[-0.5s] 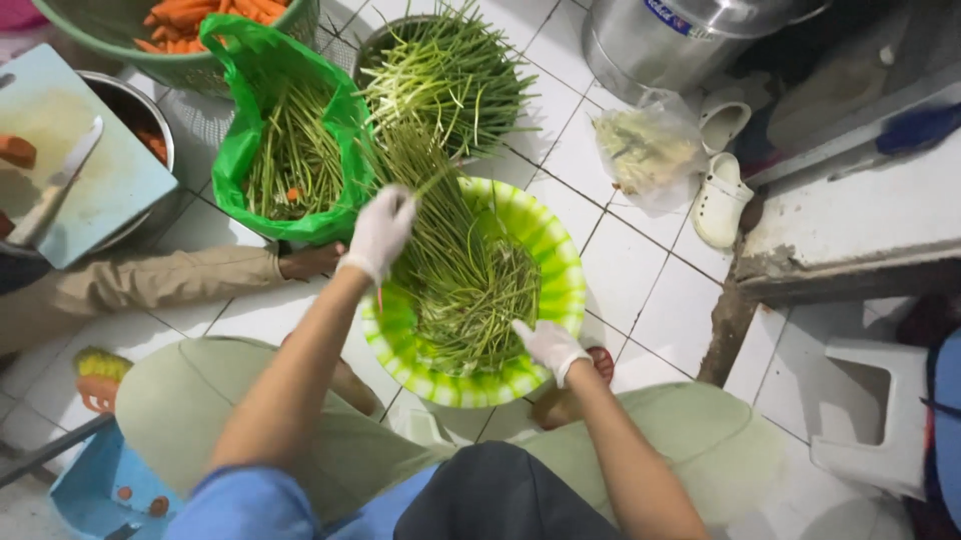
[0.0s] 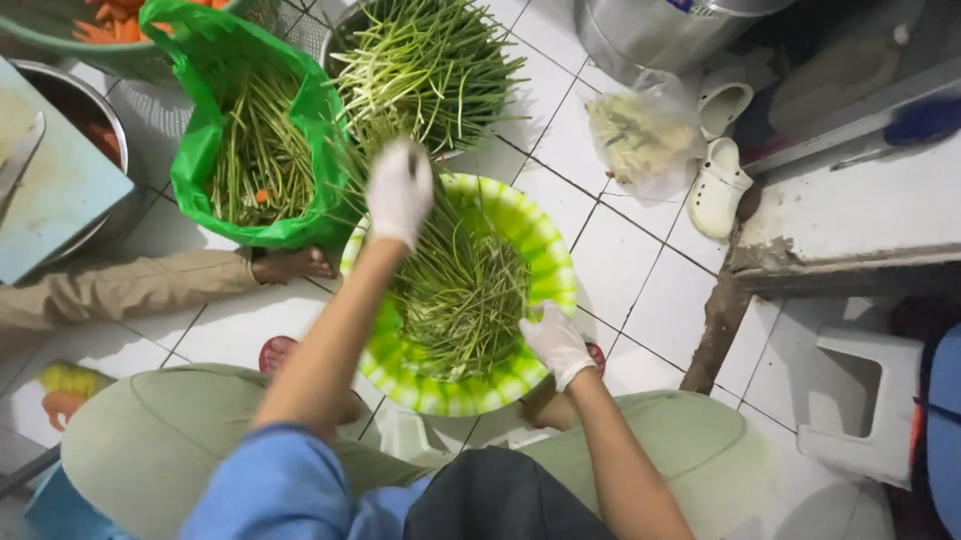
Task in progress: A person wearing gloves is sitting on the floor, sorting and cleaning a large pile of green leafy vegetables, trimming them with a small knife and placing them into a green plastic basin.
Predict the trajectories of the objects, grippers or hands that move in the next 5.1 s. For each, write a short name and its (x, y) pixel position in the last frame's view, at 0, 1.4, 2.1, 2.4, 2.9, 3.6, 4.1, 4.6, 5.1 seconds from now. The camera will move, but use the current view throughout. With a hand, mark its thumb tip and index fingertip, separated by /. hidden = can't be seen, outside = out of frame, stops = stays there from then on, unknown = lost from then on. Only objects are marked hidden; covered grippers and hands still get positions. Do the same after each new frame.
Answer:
small knife with pink handle: hidden (526, 310) (565, 347) (544, 318) (536, 312) (557, 326) (552, 342) (540, 376) (555, 374)
green vegetable stalk: hidden hidden (368, 238) (402, 246) (449, 256) (447, 212) (525, 285) (457, 254) hidden
left hand: (423, 163)/(417, 161) (433, 257)/(426, 259) (415, 266)/(404, 270) (442, 274)/(429, 269) (491, 308)/(473, 286) (443, 280)/(451, 271) (480, 330)/(479, 315) (448, 273)/(441, 267) (449, 95)/(436, 79)
right hand: (520, 319)/(534, 309) (511, 316)/(535, 316) (522, 331)/(518, 319) (504, 328)/(508, 317) (502, 313)/(510, 312) (551, 290)/(545, 297) (543, 302)/(534, 275) (519, 327)/(520, 347) (522, 349)/(544, 343)

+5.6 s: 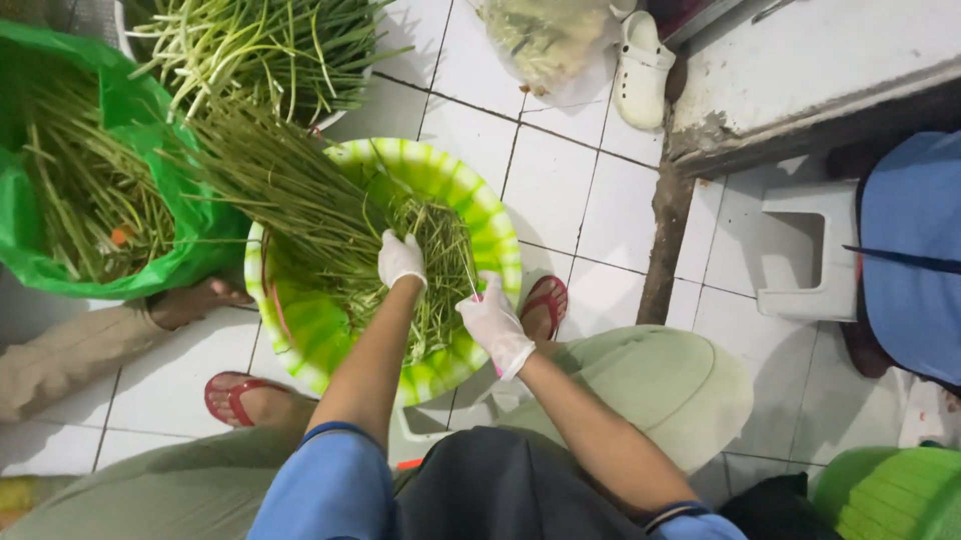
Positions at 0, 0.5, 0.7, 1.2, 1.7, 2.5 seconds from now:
small knife with pink handle: (479, 305) (477, 282) (479, 279) (424, 276) (402, 313) (468, 280)
green vegetable stalk: hidden hidden (319, 222) (292, 312) (289, 301) (298, 303)
left hand: (409, 236)/(399, 239) (385, 229)/(381, 238) (375, 231)/(367, 240) (343, 308)/(343, 315) (355, 321)/(358, 311) (278, 298)/(264, 282)
right hand: (460, 305)/(480, 278) (461, 278)/(477, 257) (464, 277)/(480, 259) (405, 324)/(413, 299) (385, 350)/(390, 335) (461, 279)/(456, 286)

